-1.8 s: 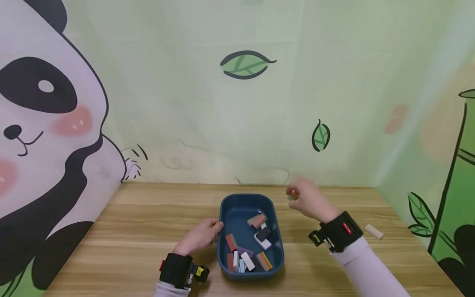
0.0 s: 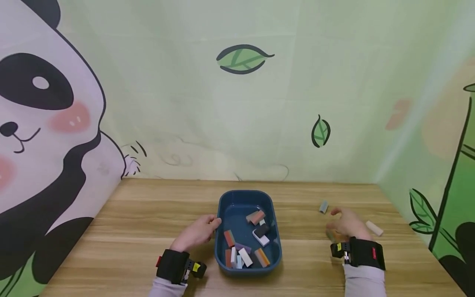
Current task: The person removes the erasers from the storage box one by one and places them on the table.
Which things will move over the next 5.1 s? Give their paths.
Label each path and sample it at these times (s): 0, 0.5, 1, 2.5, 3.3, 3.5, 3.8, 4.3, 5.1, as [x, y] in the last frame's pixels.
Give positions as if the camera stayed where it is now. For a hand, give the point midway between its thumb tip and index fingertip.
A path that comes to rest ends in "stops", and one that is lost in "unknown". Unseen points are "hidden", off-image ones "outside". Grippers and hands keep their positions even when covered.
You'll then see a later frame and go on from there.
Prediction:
plain white eraser: [245, 257] [245, 257] [245, 257] hidden [263, 229] [302, 217] [341, 218] [369, 242] [368, 249]
right hand: [319, 213] [316, 200] [278, 203] [236, 252] [256, 226] [290, 214] [325, 213] [354, 235] [353, 220]

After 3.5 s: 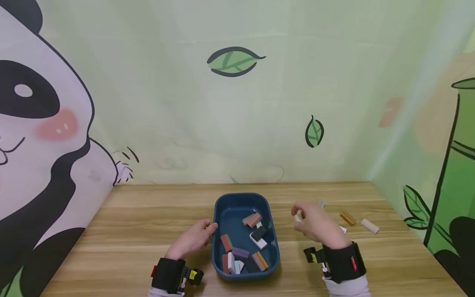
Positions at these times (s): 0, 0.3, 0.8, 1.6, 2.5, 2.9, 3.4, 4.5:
plain white eraser: [298, 219] [337, 218] [366, 240] [365, 248] stops
right hand: [286, 215] [322, 214] [351, 234] [350, 219] [259, 214] [245, 226] [248, 228] [244, 228]

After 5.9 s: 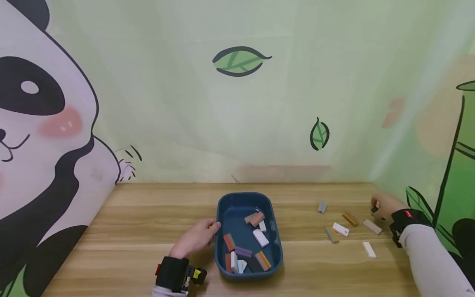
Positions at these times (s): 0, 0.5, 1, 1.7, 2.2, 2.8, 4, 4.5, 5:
black eraser: [374, 210] [379, 214] [385, 219] stops
salmon pink eraser: [257, 219] [257, 219] [257, 219] [257, 219] [257, 219] hidden [259, 224] [297, 205] [306, 232]

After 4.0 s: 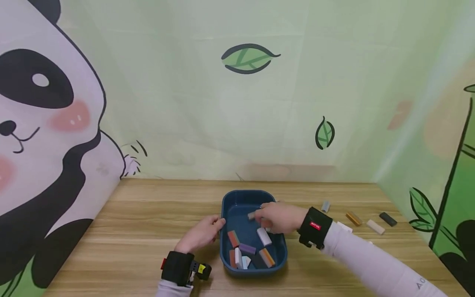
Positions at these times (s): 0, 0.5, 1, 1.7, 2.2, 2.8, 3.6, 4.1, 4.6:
salmon pink eraser: [263, 221] [302, 204] [311, 230] [314, 236] stops
gray-brown eraser: [253, 214] [253, 214] [253, 214] [253, 214] [253, 214] hidden hidden hidden [263, 185]
right hand: [256, 218] [290, 208] [301, 226] [299, 229] [283, 215] [237, 211] [249, 210] [248, 211] [263, 188]

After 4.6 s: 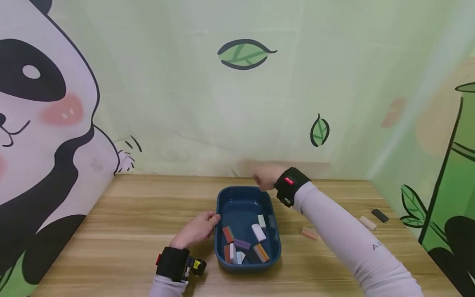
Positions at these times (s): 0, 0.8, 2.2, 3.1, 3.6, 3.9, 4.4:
gray-brown eraser: [258, 181] hidden hidden [347, 199] stops
right hand: [258, 184] [325, 185] [311, 161] [236, 208] [233, 246] [236, 247] unknown

